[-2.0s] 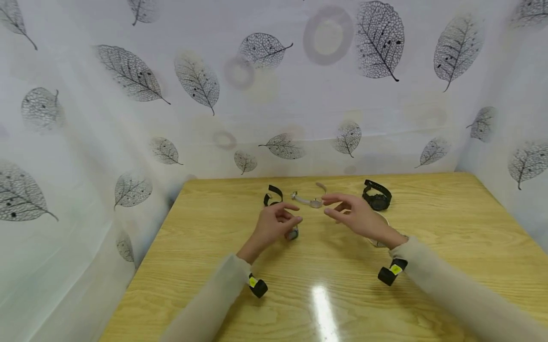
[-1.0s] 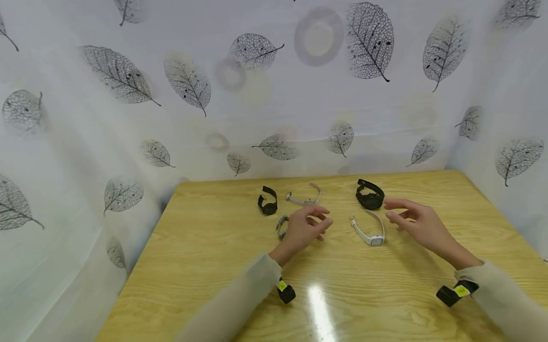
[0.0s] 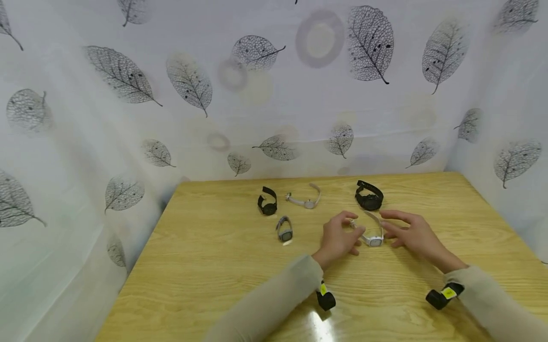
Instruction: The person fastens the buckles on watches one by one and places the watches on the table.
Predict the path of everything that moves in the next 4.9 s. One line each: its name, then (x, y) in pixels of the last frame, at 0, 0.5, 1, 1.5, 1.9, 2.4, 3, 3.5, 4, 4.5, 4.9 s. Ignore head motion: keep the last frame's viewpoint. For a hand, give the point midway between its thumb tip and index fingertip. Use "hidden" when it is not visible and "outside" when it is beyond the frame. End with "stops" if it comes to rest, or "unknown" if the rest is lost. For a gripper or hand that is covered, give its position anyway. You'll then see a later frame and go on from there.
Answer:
white wristwatch: (372, 239) (373, 240) (373, 239) (374, 240) (372, 237) (370, 233) (368, 230) (365, 234) (363, 235) (362, 237) (359, 236)
left hand: (362, 223) (363, 227) (363, 228) (362, 229) (362, 224) (360, 219) (359, 212) (355, 211) (355, 212) (352, 210) (349, 204)
right hand: (382, 217) (377, 223) (375, 227) (378, 224) (377, 219) (376, 216) (376, 210) (375, 211) (376, 209) (375, 212) (366, 217)

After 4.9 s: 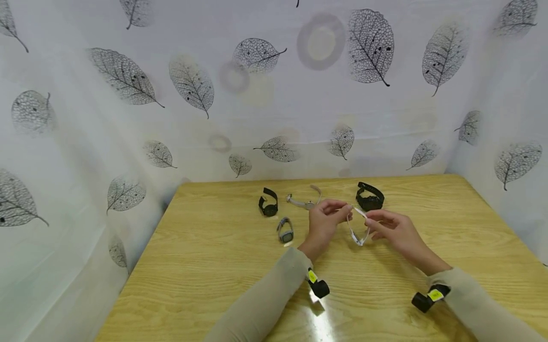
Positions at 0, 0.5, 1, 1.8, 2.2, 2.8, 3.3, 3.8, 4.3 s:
white wristwatch: (360, 237) (357, 238) (359, 239) (358, 239) (359, 239) (359, 238) (349, 233) stops
left hand: (350, 205) (352, 208) (355, 213) (354, 214) (352, 215) (357, 219) stops
right hand: (366, 219) (364, 220) (365, 217) (363, 221) (362, 222) (360, 222) (364, 207) (351, 209) (351, 210)

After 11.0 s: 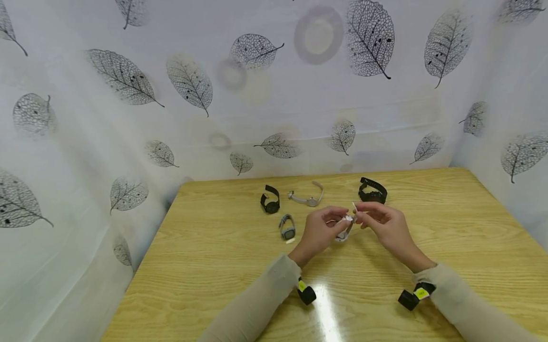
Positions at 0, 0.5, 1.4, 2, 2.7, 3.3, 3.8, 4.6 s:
left hand: (349, 217) (344, 215) (343, 218) (343, 217) (339, 213) (337, 212) (333, 209) (333, 211)
right hand: (358, 211) (356, 215) (354, 220) (349, 217) (347, 215) (349, 214) (349, 213) (348, 220)

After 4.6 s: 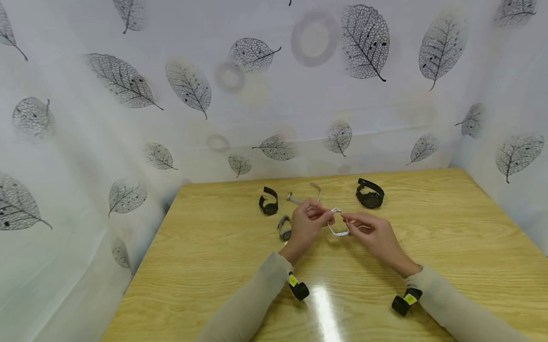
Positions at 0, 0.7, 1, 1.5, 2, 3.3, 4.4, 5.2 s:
left hand: (330, 211) (339, 222) (338, 221) (338, 221) (341, 223) (343, 228) (354, 202) (361, 185)
right hand: (345, 221) (349, 220) (351, 220) (351, 220) (348, 223) (349, 226) (376, 205) (383, 186)

